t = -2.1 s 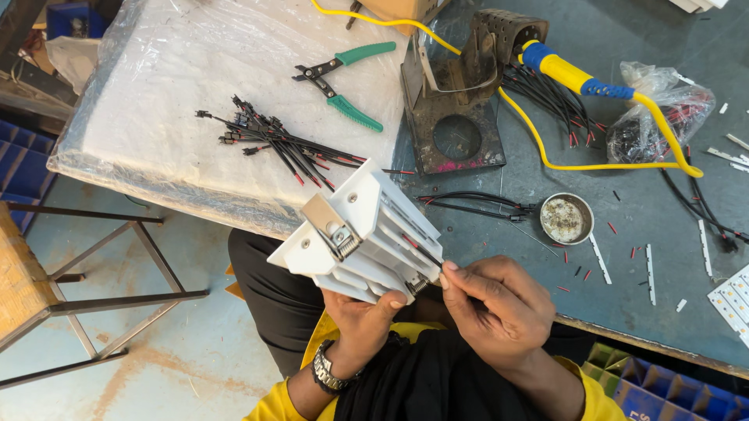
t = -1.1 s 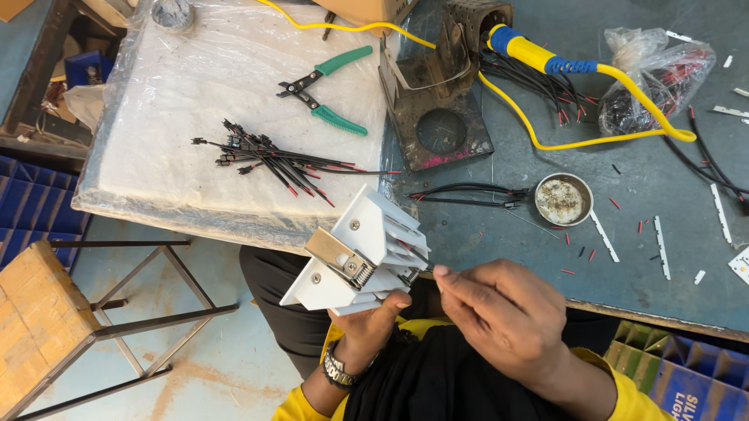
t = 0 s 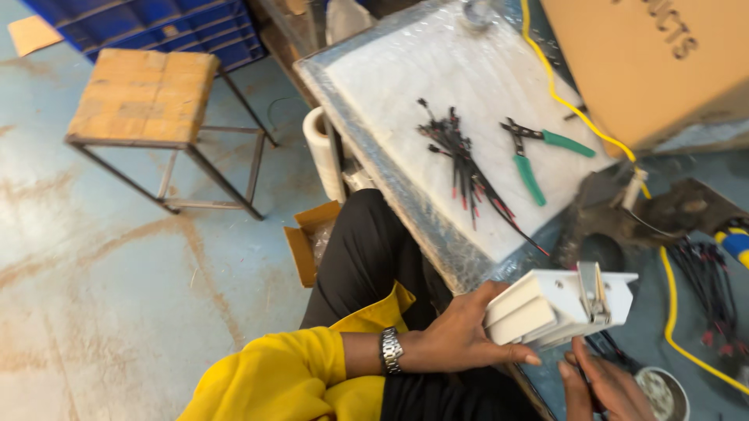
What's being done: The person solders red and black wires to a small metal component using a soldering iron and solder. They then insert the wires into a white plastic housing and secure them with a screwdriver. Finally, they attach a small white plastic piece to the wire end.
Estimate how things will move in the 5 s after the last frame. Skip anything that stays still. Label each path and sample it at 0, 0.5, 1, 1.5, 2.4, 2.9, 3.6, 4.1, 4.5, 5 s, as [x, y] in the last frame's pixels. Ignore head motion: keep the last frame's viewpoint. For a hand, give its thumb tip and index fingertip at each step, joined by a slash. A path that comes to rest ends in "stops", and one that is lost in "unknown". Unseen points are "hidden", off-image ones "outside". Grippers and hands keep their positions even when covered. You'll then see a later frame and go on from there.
white plastic light housing: [559, 306] [563, 311] [503, 298] [453, 304] [427, 268] [439, 269] [467, 286] [456, 282] [447, 282] [443, 280]
black connector cable with red tip: [576, 365] [595, 358] [532, 312] [478, 323] [452, 279] [483, 280] [520, 312] [499, 317] [481, 306] [475, 307]
black connector cable with red tip: [580, 325] [580, 325] [580, 325] [580, 325] [536, 305] [562, 318] [482, 333] [476, 337] [469, 333] [468, 338]
left hand: [527, 363]/[508, 294] [523, 371]/[510, 303] [482, 322]/[480, 273] [437, 325]/[439, 283] [414, 307]/[416, 259] [428, 325]/[429, 269] [456, 351]/[454, 289] [441, 352]/[441, 289] [432, 353]/[432, 289] [426, 354]/[426, 289]
right hand: [564, 368]/[575, 349] [608, 346]/[615, 328] [609, 398]/[630, 341] outside [549, 321]/[554, 311] [561, 336]/[578, 333] [486, 363]/[498, 358] [480, 373]/[491, 359] [470, 377]/[481, 356] [472, 387]/[483, 356]

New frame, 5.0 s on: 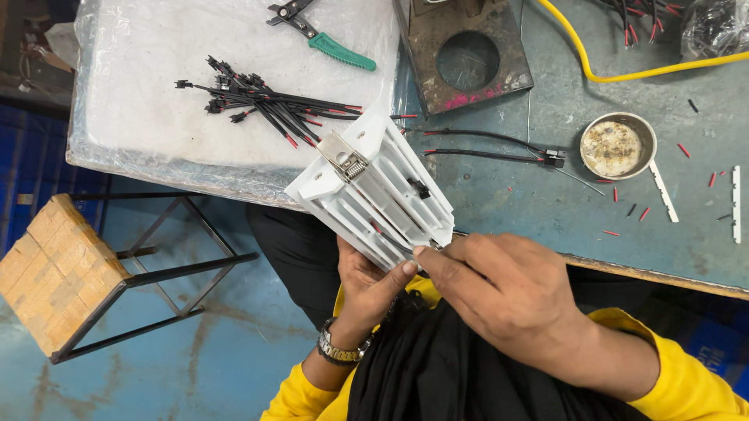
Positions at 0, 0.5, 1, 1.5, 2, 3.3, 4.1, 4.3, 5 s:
white plastic light housing: [372, 193] [373, 197] [372, 198] [375, 197] [379, 199] [432, 178] [457, 175] [457, 178] [446, 190]
black connector cable with red tip: [418, 187] [423, 193] [417, 191] [419, 193] [424, 195] [477, 163] [507, 164] [504, 162] [500, 183]
black connector cable with red tip: [400, 244] [403, 244] [402, 241] [400, 251] [410, 248] [443, 211] [474, 219] [487, 209] [471, 238]
left hand: [410, 265]/[369, 212] [413, 269]/[373, 218] [410, 267]/[371, 218] [409, 266]/[373, 221] [414, 269]/[375, 219] [455, 246]/[407, 175] [472, 254]/[423, 177] [471, 252]/[428, 177] [427, 222]/[405, 172]
right hand: [444, 273]/[424, 248] [435, 271]/[427, 246] [435, 279]/[424, 244] [428, 294]/[416, 263] [434, 282]/[429, 254] [461, 229]/[461, 222] [489, 228]/[491, 223] [498, 220]/[500, 213] [469, 251]/[455, 235]

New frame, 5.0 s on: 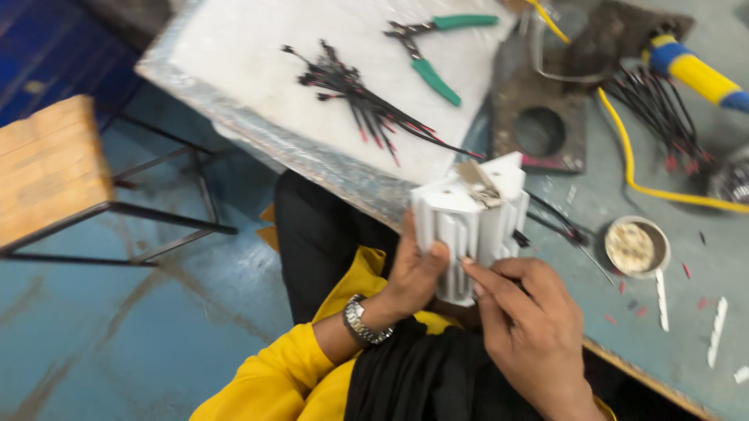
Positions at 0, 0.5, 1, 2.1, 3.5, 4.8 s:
white plastic light housing: [470, 228] [440, 232] [441, 233] [433, 226] [441, 245] hidden
black connector cable with red tip: [520, 239] [489, 253] [487, 260] [475, 243] hidden hidden
black connector cable with red tip: [488, 273] [474, 289] hidden [429, 256] hidden hidden
left hand: [445, 249]/[437, 200] [405, 264]/[400, 213] [413, 267]/[403, 216] [399, 239]/[421, 219] [410, 244]/[434, 241] unknown
right hand: [480, 285]/[476, 266] [463, 291]/[503, 285] [477, 294]/[491, 261] [499, 291]/[520, 273] [435, 276]/[444, 250] unknown

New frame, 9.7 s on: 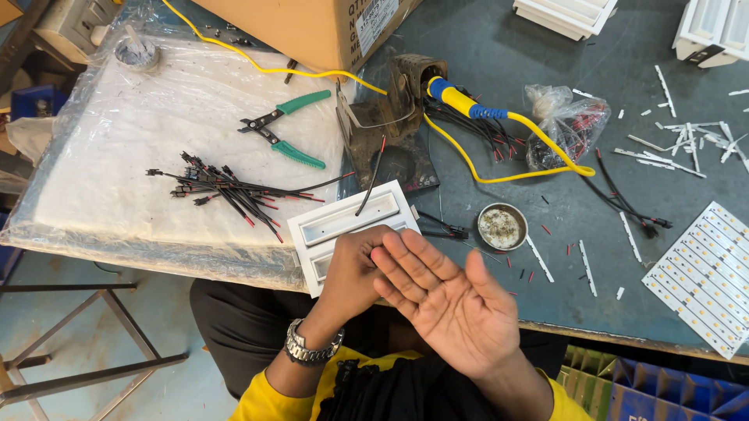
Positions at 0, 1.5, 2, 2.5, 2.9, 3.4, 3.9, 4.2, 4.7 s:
black connector cable with red tip: hidden hidden hidden hidden [434, 234] [409, 259] [410, 268] stops
left hand: [404, 261]/[398, 251] [429, 242]/[430, 234] [427, 245]/[433, 232] [427, 249]/[429, 243] [420, 257]/[421, 247] [405, 266]/[405, 260] [408, 273]/[407, 269] stops
right hand: [477, 252]/[408, 240] [456, 208]/[458, 206] unknown

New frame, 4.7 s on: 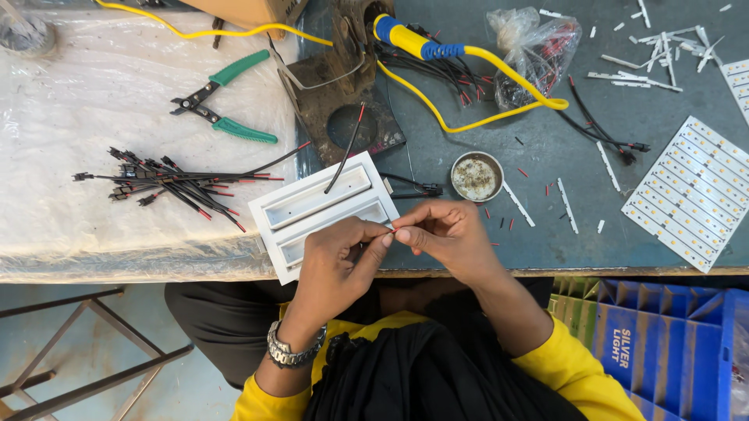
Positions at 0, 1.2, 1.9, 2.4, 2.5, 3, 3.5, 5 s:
black connector cable with red tip: [390, 230] [389, 228] [372, 216] [377, 213] [377, 211] [380, 214] [379, 217] [380, 220]
small round metal flux tin: [476, 177] [476, 177] [476, 177] [472, 167] [468, 175] [466, 191] stops
left hand: [385, 239]/[386, 234] [386, 235]/[383, 243] [376, 225]/[373, 215] [377, 217]/[375, 214] [376, 216]/[374, 214] [375, 221]/[374, 222] stops
right hand: [402, 235]/[397, 226] [400, 225]/[402, 217] [479, 206]/[516, 152] [489, 206]/[499, 139] [492, 212]/[503, 145] [466, 233]/[494, 145] [463, 230]/[492, 144] [481, 219]/[482, 169]

